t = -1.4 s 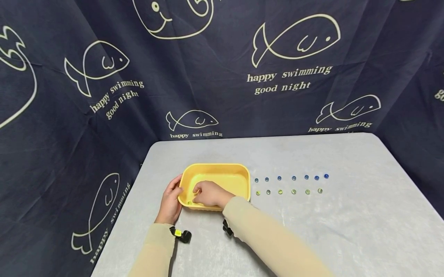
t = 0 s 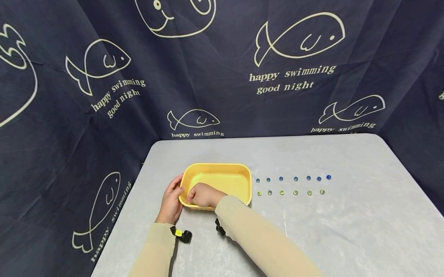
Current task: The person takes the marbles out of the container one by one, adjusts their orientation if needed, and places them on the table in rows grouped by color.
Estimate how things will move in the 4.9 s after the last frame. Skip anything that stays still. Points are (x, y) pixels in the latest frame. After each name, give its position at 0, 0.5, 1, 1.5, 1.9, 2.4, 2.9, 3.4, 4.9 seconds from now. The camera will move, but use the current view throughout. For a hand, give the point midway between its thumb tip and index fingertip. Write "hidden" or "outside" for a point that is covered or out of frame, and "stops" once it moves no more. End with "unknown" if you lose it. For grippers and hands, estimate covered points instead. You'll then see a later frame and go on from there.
yellow-green glass marble: (190, 201) (189, 197) (196, 196) (223, 195) (250, 194) (275, 200) (314, 193) (333, 191) (333, 192)
right hand: (192, 205) (192, 199) (198, 197) (226, 196) (254, 195) (280, 202) (319, 194) (338, 191) (336, 190)

